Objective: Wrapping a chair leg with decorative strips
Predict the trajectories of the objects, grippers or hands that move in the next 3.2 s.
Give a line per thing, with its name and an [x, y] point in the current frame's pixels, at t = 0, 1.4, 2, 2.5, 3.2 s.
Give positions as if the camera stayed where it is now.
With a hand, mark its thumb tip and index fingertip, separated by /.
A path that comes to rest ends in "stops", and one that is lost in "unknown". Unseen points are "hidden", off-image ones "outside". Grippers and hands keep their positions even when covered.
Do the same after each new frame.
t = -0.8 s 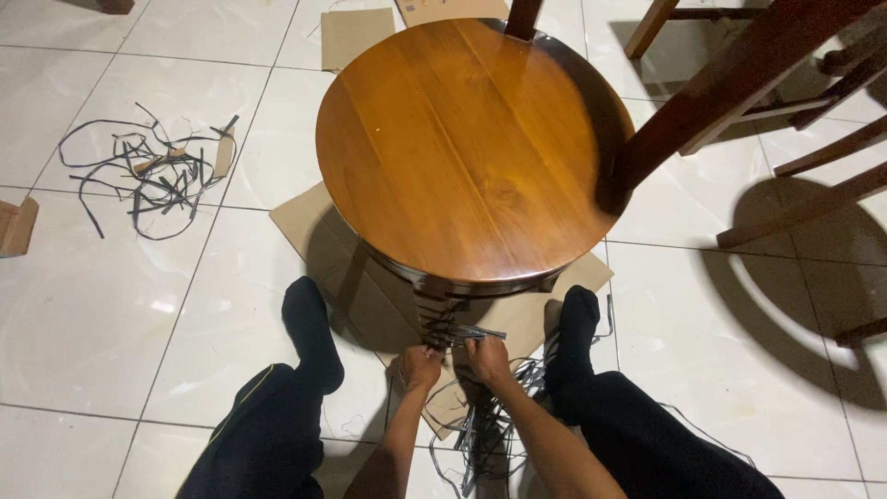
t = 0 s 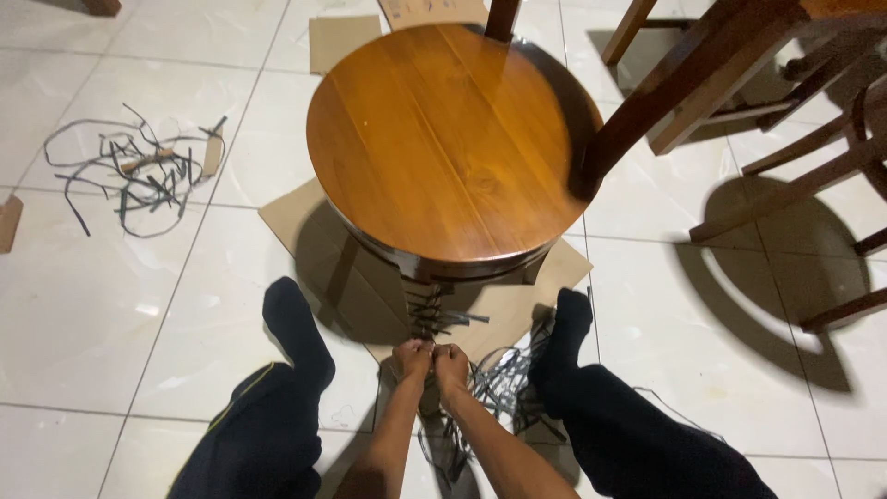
black tying strip: [432, 347] [432, 337] [431, 333] stops
left hand: [429, 342]/[419, 342] [426, 336]/[420, 336] [426, 334]/[423, 333] [418, 335]/[416, 336] [404, 335]/[403, 334]
right hand: [442, 347]/[434, 352] [437, 337]/[432, 339] [435, 331]/[431, 333] [432, 336]/[428, 338] [449, 322]/[445, 331]

